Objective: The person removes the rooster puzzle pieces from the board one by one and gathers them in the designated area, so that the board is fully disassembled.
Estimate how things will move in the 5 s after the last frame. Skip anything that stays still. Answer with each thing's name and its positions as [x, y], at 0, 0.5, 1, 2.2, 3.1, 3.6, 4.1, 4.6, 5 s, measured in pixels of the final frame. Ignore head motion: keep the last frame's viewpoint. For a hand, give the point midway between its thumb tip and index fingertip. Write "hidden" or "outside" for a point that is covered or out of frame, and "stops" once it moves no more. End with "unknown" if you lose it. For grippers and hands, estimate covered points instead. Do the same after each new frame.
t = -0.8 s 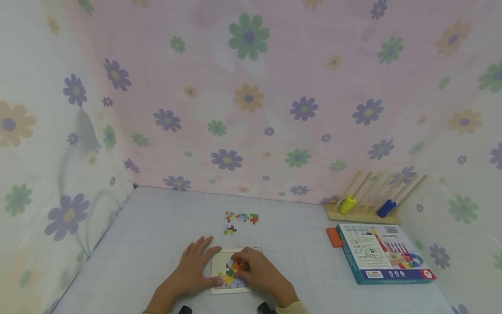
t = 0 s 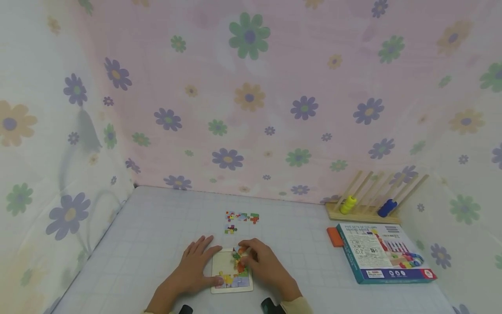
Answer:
green and orange puzzle piece: [238, 257] [244, 237] [243, 231] stops
right hand: [243, 253] [249, 236] [250, 228] [249, 228] [252, 237] [244, 267] stops

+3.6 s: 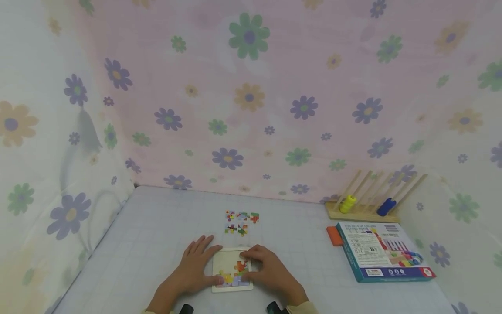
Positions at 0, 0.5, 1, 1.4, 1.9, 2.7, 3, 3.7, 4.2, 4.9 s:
red-orange puzzle piece: [242, 266] [241, 267] [242, 267] [241, 267] [242, 262] [249, 249] [252, 240] [255, 229] stops
right hand: [244, 266] [243, 272] [244, 272] [245, 270] [247, 264] [253, 251] [256, 241] [259, 230] stops

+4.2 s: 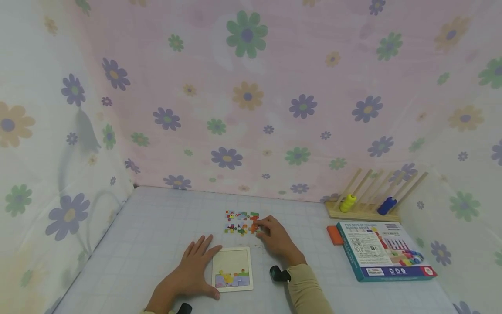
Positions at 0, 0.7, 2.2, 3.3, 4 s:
right hand: [259, 230] [261, 230] [234, 254] [217, 286] [217, 286]

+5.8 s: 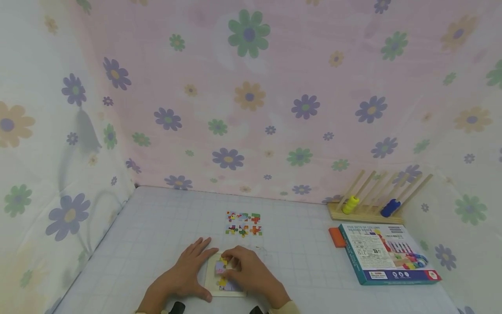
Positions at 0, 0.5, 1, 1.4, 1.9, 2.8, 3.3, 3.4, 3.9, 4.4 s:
purple and yellow corner puzzle piece: [221, 266] [227, 249] [229, 243] stops
right hand: [225, 267] [232, 250] [234, 244] [234, 243] [235, 242] [235, 242] [235, 241] [236, 240] [235, 248] [229, 266]

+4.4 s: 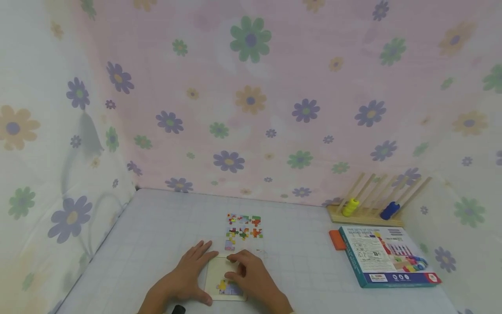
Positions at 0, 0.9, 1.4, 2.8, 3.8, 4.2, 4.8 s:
yellow and lilac edge puzzle piece: [224, 287] [224, 288] [224, 288] [218, 291] [219, 290] [229, 276] [243, 255]
right hand: [229, 268] [231, 294] [231, 294] [224, 297] [227, 295] [235, 280] [249, 258]

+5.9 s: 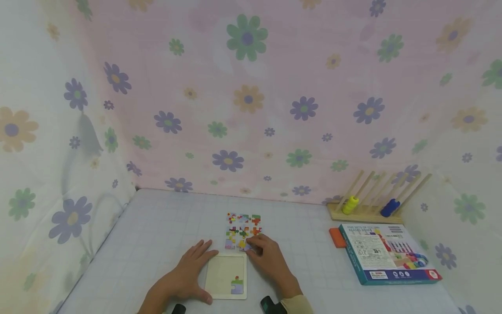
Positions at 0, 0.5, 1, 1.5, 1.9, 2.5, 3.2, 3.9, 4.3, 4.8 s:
right hand: [250, 248] [250, 246] [250, 245] [249, 246] [250, 246] [250, 246] [250, 246] [244, 264] [239, 285] [238, 291]

